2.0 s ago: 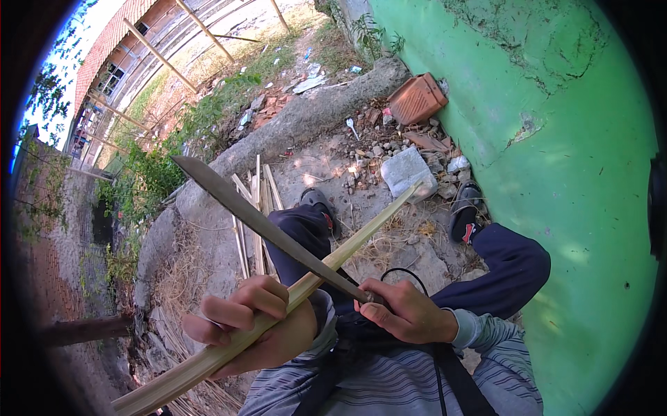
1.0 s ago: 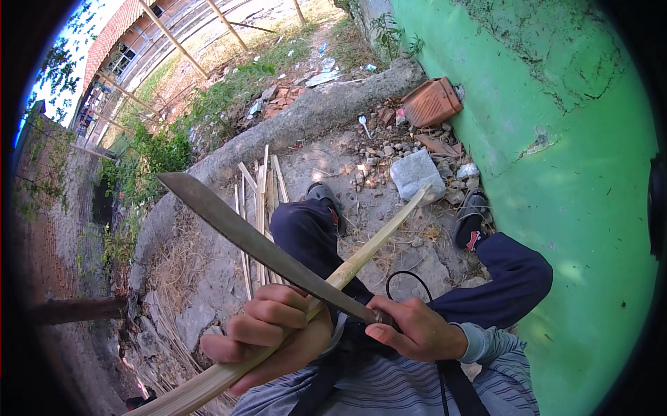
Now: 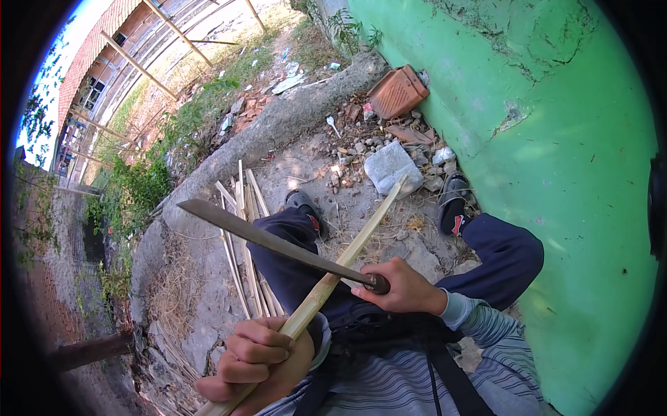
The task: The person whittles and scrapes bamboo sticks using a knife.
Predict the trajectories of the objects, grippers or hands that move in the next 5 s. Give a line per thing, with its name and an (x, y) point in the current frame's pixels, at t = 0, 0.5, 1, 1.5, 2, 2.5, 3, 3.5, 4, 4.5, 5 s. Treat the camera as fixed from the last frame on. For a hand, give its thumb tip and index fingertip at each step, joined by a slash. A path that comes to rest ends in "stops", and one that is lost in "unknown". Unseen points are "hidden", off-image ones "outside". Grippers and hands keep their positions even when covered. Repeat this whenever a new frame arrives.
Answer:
long machete knife: (283, 248) (326, 209) (375, 183) (364, 189) (275, 258) (291, 248) (284, 248) (290, 237) (326, 198) (357, 180) (364, 174)
long split bamboo strip: (317, 297) (335, 285) (338, 284) (320, 276) (311, 285) (320, 297) (319, 297) (319, 294) (311, 284) (310, 283) (304, 274)
left hand: outside/(240, 383) outside/(251, 389) outside/(243, 396) (209, 408)/(221, 366) (208, 406)/(233, 372) (228, 415)/(253, 380) (225, 411)/(250, 378) (222, 411)/(248, 376) (203, 396)/(231, 363) (200, 390)/(228, 356) (189, 378)/(219, 345)
right hand: (360, 291)/(370, 283) (375, 255)/(386, 253) (393, 230)/(404, 234) (387, 234)/(397, 238) (365, 286)/(373, 277) (371, 291)/(376, 287) (368, 290)/(372, 282) (372, 275)/(380, 269) (378, 245)/(388, 242) (391, 227)/(398, 227) (394, 213)/(401, 213)

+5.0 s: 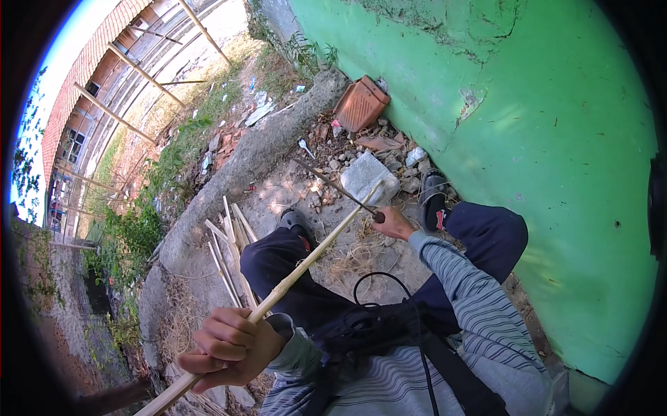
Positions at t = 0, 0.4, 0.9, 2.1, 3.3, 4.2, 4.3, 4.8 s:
long machete knife: (339, 189) (361, 191) (358, 184) (269, 265) (283, 247) (300, 205) (317, 195) (318, 198)
long split bamboo strip: (279, 290) (270, 286) (262, 299) hidden (278, 307) (251, 292) (248, 284) (251, 279)
left hand: (194, 392)/(215, 360) (183, 379)/(206, 350) (190, 401)/(220, 360) unknown
right hand: (374, 221)/(381, 220) (385, 219)/(393, 219) (378, 214)/(389, 215) (333, 299)/(355, 301) (342, 276)/(361, 280) (348, 237)/(367, 247) (354, 223)/(370, 235) (353, 225)/(371, 236)

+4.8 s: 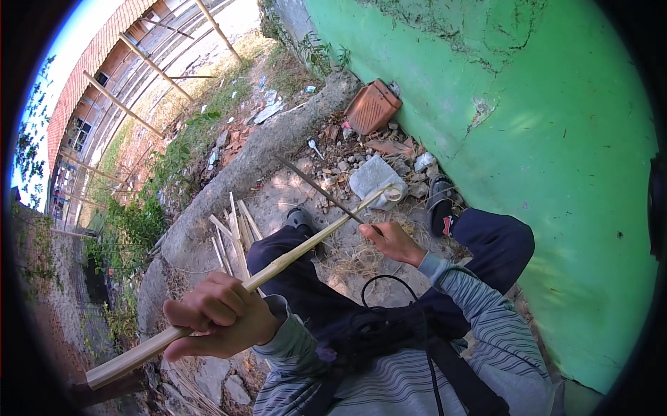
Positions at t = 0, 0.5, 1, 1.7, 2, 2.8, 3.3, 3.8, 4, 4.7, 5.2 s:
long machete knife: (329, 197) (338, 192) (363, 190) (376, 190) (386, 192) (388, 197) (387, 194) (390, 190) (359, 178) (251, 243) (259, 244)
long split bamboo strip: (266, 274) (268, 276) (274, 273) (270, 262) (262, 263) (265, 267) (264, 276) (249, 281) (249, 271) (258, 276) (263, 280)
left hand: (166, 356)/(201, 322) (166, 362)/(203, 329) (170, 361)/(207, 329) (156, 342)/(193, 317) (154, 340)/(189, 315) (157, 345)/(192, 320) (165, 351)/(198, 328) (161, 348)/(198, 331) (157, 335)/(188, 316) (174, 358)/(191, 326) (179, 360)/(199, 331)
right hand: (364, 225)/(380, 238) (371, 222)/(384, 233) (381, 212)/(389, 220) (388, 214)/(392, 219) (396, 215)/(404, 227) (403, 229)/(409, 230) (403, 226)/(410, 228) (396, 217)/(404, 222) (378, 211)/(384, 224) (315, 291)/(328, 294) (318, 291)/(329, 289)

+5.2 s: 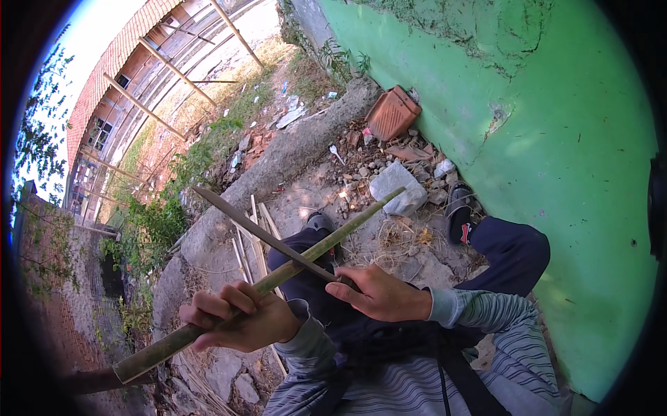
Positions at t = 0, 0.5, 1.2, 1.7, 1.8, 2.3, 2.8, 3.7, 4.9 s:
long machete knife: (276, 243) (252, 269) (254, 266) (262, 256) (292, 236) (287, 244) (293, 243) (352, 205) (403, 195)
long split bamboo strip: (277, 277) (275, 285) (279, 286) (281, 290) (283, 291) (284, 290) (287, 291) (285, 275) (289, 271)
left hand: (190, 347)/(212, 321) (193, 355)/(215, 325) (197, 355)/(218, 325) (203, 363)/(224, 333) (205, 366)/(225, 336) (205, 365)/(227, 335) (206, 365)/(232, 338) (191, 351)/(214, 322) (183, 349)/(213, 327)
right hand: (330, 290)/(342, 290) (322, 307)/(337, 303) (322, 306)/(338, 296) (327, 299)/(344, 296) (338, 283)/(353, 285) (343, 287)/(359, 286) (346, 284)/(364, 287) (371, 246)/(388, 244) (414, 228)/(421, 231)

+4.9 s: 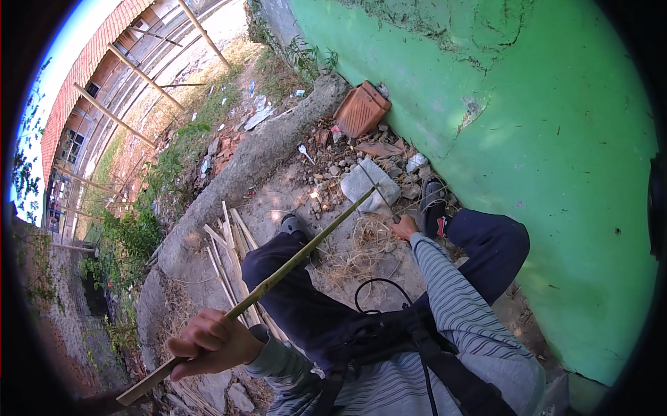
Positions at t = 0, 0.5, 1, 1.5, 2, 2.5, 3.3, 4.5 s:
long machete knife: (378, 191) (385, 194) (260, 232) (233, 285) (240, 271) (265, 241) (332, 203) (360, 196)
long split bamboo strip: (266, 285) (259, 275) (247, 289) (253, 302) (259, 305) (260, 301) (259, 298) (263, 286)
left hand: (171, 375)/(196, 349) (161, 365)/(180, 336) (165, 365)/(190, 344) (180, 381)/(204, 356) (190, 391)/(212, 364) (187, 387)/(209, 359) (183, 382)/(206, 355) (175, 378)/(199, 353)
right hand: (392, 224)/(399, 227) (384, 208)/(390, 220) (330, 275)/(342, 291) (311, 326)/(327, 319) (312, 311)/(330, 309) (323, 284)/(337, 284) (353, 233)/(368, 248) (375, 228)/(383, 228)

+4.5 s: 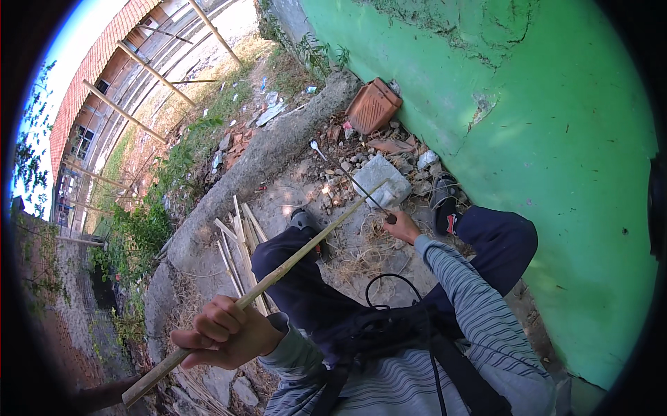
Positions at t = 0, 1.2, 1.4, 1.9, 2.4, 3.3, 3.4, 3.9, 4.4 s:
long machete knife: (367, 193) (382, 187) (380, 196) (398, 196) (399, 201) (308, 197) (288, 226) (255, 267) (248, 269)
long split bamboo strip: (271, 279) (270, 273) (264, 273) (263, 270) (263, 269) (262, 287) (262, 292) stops
left hand: (181, 369)/(206, 344) (174, 351)/(199, 333) (168, 347)/(193, 330) (169, 343)/(194, 326) (167, 344)/(192, 327) (161, 362)/(206, 344) (164, 369)/(207, 348) (176, 366)/(205, 340) (181, 366)/(206, 340)
right hand: (382, 225)/(390, 226) (391, 221)/(397, 224) (396, 226)/(402, 229) (404, 226)/(410, 231) (408, 230)/(414, 234) (360, 224)/(370, 242) (348, 254)/(359, 263) (318, 313)/(331, 306) (314, 312)/(329, 304)

